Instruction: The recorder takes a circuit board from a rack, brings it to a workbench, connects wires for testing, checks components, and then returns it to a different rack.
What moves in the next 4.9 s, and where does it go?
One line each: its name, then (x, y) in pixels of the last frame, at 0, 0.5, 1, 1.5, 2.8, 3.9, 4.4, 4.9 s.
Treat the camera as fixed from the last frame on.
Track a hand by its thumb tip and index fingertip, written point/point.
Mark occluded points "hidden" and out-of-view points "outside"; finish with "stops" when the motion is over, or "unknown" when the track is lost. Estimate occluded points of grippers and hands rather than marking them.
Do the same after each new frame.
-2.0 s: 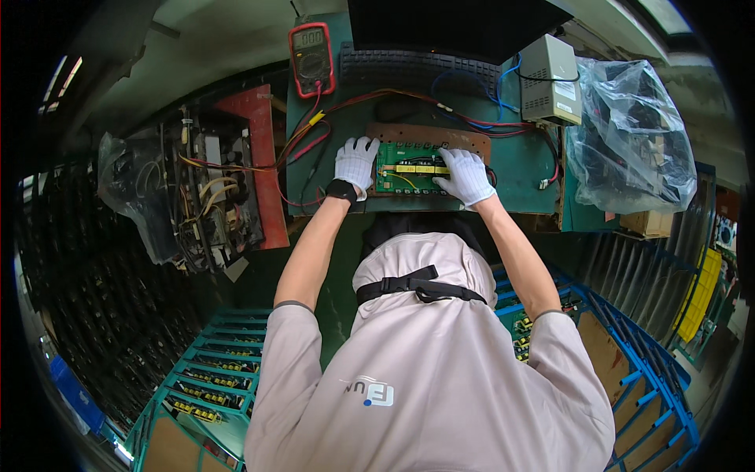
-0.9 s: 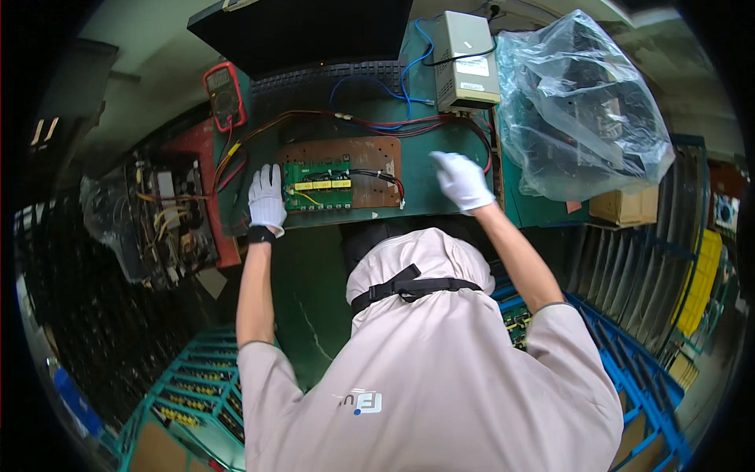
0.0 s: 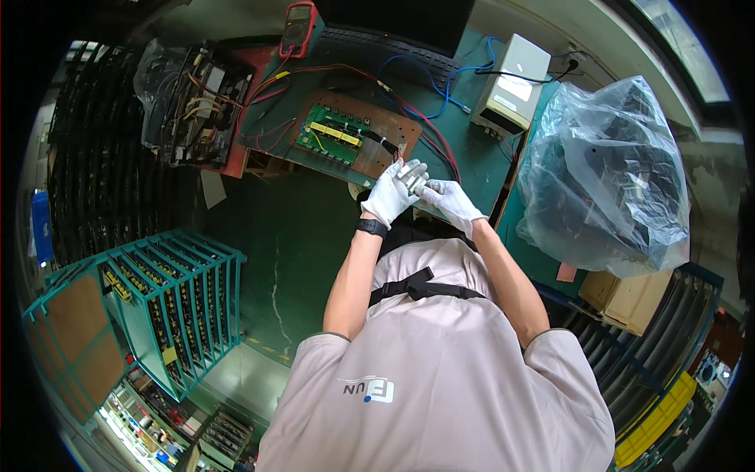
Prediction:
red-black test cable with white connector: (425, 185) (413, 173) (410, 173) (412, 173) (415, 173) (425, 195) stops
left hand: (396, 162)/(415, 161) (390, 152)/(410, 150) (389, 153)/(408, 151) (395, 155)/(413, 154) (401, 161)/(414, 162) (176, 147)/(160, 142) (173, 149)/(161, 140) (176, 150)/(165, 139)
right hand: (417, 188)/(419, 201) (407, 173)/(409, 185) (406, 173)/(406, 185) (411, 173)/(409, 185) (410, 175)/(405, 184) (451, 254)/(443, 253) (365, 267)/(365, 269) (351, 267)/(349, 269)

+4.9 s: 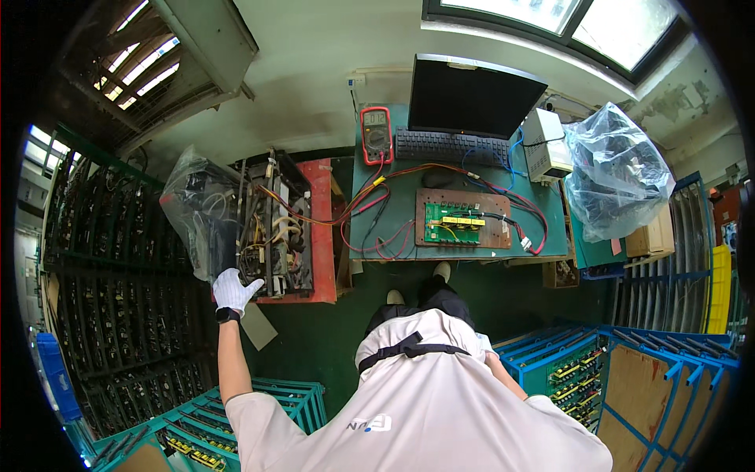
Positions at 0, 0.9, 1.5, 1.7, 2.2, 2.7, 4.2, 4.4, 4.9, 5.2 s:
red-black test cable with white connector: (527, 247) (527, 247) (527, 247) (527, 247) (527, 247) (527, 247) (521, 229) (519, 228) (524, 234) (526, 233)
left hand: (259, 282)/(235, 271) (264, 285)/(236, 274) (264, 282)/(238, 277) (263, 281)/(238, 277) (260, 280)/(237, 275) (259, 277)/(236, 275) (504, 224)/(513, 224) (501, 224)/(508, 223) (507, 230)/(515, 229) (510, 231)/(518, 230)
right hand: (466, 341)/(463, 344) (462, 343)/(462, 345) (469, 321)/(465, 325) (468, 322)/(464, 326) (466, 328)/(466, 332) (473, 335)/(472, 339) (520, 233)/(512, 238) (516, 234)/(509, 240) (521, 240)/(514, 244) (523, 240)/(516, 244)

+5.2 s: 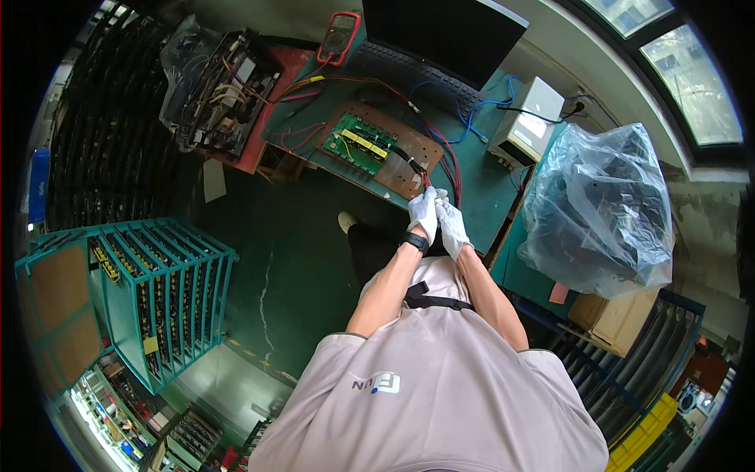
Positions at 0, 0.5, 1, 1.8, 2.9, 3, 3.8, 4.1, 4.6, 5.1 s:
green circuit board with yellow transformers: (361, 143) (361, 143) (361, 143) (364, 141) (169, 234) (145, 267) (123, 316) (131, 309) (130, 304) (130, 294)
red-black test cable with white connector: (440, 197) (454, 211) (465, 216) hidden hidden hidden hidden hidden hidden hidden
left hand: (429, 186)/(442, 192) (432, 183)/(443, 187) (394, 210)/(422, 206) (246, 267)/(265, 247) (181, 279)/(178, 267) (148, 292)/(153, 279) (118, 308)/(127, 306) (125, 294)/(133, 298) (128, 303)/(126, 296) (129, 290)/(129, 285)
right hand: (435, 203)/(428, 204) (450, 212)/(449, 219) (417, 282)/(403, 250) (383, 154)/(389, 133) (179, 231)/(171, 219) (150, 262)/(142, 252) (123, 324)/(128, 320) (131, 315)/(137, 311) (138, 311)/(139, 309) (137, 297)/(139, 295)

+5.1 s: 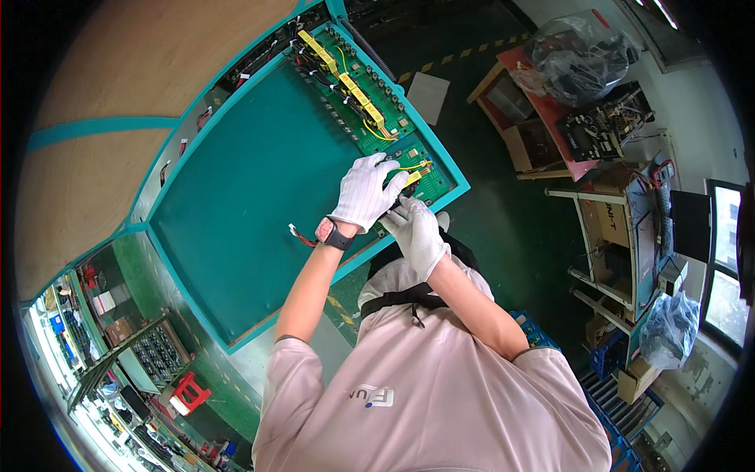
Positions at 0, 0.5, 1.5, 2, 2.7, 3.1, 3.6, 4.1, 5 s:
left hand: (402, 177)/(393, 165) (400, 173)/(396, 164) (374, 169)/(380, 151) (385, 177)/(391, 163) (420, 199)/(409, 206) (404, 216)/(395, 215) (387, 222)/(383, 214) (495, 303)/(519, 320) (555, 363)/(530, 377)
right hand: (406, 199)/(399, 196) (419, 190)/(405, 188) (442, 211)/(438, 196) (462, 213)/(455, 203) (478, 224)/(471, 216) (489, 225)/(482, 216) (502, 232)/(496, 223) (442, 368)/(438, 351) (482, 420)/(476, 416)

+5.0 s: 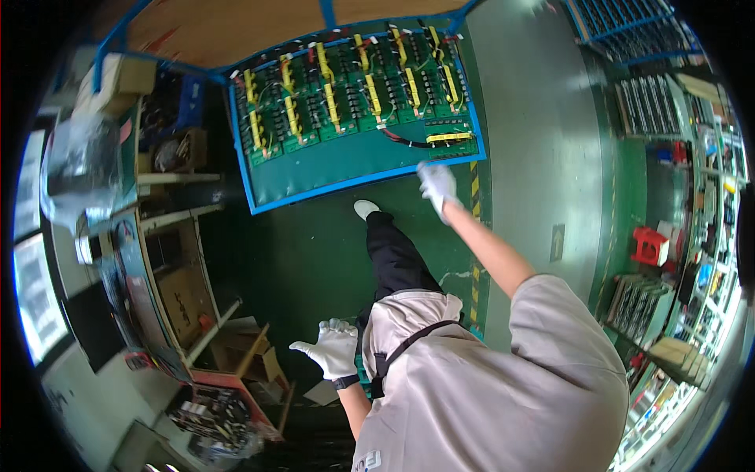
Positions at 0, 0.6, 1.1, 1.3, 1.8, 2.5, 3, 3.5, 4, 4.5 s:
green circuit board with yellow transformers: (449, 137) (451, 143) (455, 128) (389, 127) (194, 281) (148, 317) (151, 327) (151, 327) (152, 324) (155, 322)
left hand: (287, 346)/(324, 328) (277, 304)/(304, 298) (262, 299)/(288, 284) (255, 309)/(277, 289) (217, 349)/(221, 339) (172, 343)/(164, 343) (173, 335)/(162, 331) (172, 334)/(161, 330) unknown
right hand: (416, 171)/(421, 180) (443, 140)/(446, 149) (446, 137)/(453, 134) (394, 140)/(403, 125) (207, 260)/(196, 257) (152, 298)/(146, 299) (155, 312)/(150, 311) stops

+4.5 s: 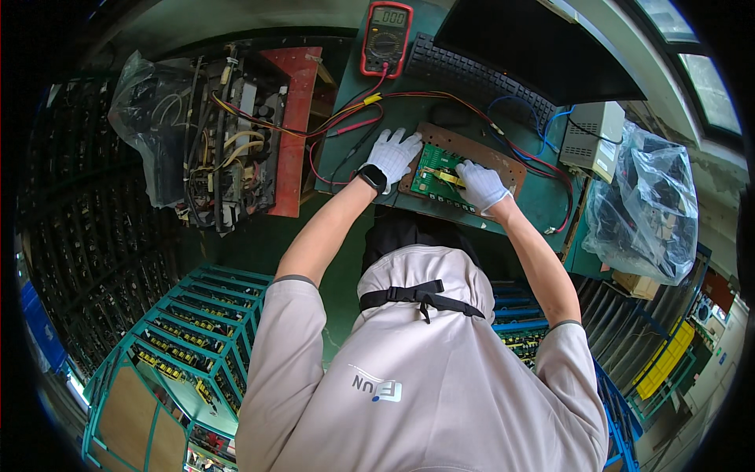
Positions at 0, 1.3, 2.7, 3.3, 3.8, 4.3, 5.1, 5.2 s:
red-black test cable with white connector: (552, 230) (550, 231) (519, 227) stops
left hand: (405, 169)/(419, 143) (459, 219)/(452, 203) (502, 209)/(517, 204) stops
right hand: (460, 188)/(463, 174) (548, 234)/(557, 217) (520, 234)/(515, 235) (517, 231)/(512, 232) (524, 233)/(519, 238) stops

